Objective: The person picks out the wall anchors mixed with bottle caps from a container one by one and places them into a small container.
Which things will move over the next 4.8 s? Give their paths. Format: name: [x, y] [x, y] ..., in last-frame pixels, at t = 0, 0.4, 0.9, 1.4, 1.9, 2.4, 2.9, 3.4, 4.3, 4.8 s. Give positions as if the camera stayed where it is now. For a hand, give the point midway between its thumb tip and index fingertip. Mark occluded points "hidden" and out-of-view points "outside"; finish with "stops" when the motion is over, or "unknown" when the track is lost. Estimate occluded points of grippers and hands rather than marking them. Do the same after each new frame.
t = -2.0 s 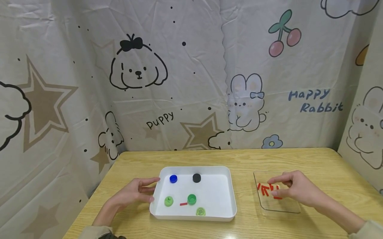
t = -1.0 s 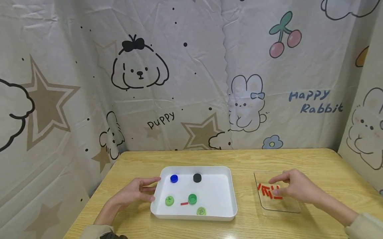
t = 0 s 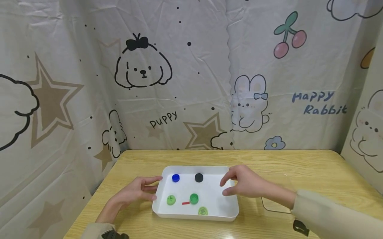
red plastic wall anchor: [186, 203] [186, 203] [186, 203] [184, 203] [183, 202] [183, 200] [182, 196] [185, 194] stops
right hand: [220, 188] [205, 191] [189, 197] [184, 201] [182, 199] [184, 198] [184, 193] [186, 190] stops

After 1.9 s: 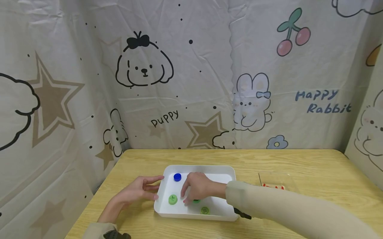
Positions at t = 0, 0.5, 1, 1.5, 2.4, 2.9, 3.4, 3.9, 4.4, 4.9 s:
red plastic wall anchor: [185, 201] [184, 200] [184, 195] [186, 193] [187, 193] [186, 193] [186, 193] [186, 193] [185, 191] [189, 189]
right hand: [184, 199] [185, 198] [185, 192] [187, 190] [188, 187] [188, 189] [188, 190] [188, 191] [187, 189] [192, 186]

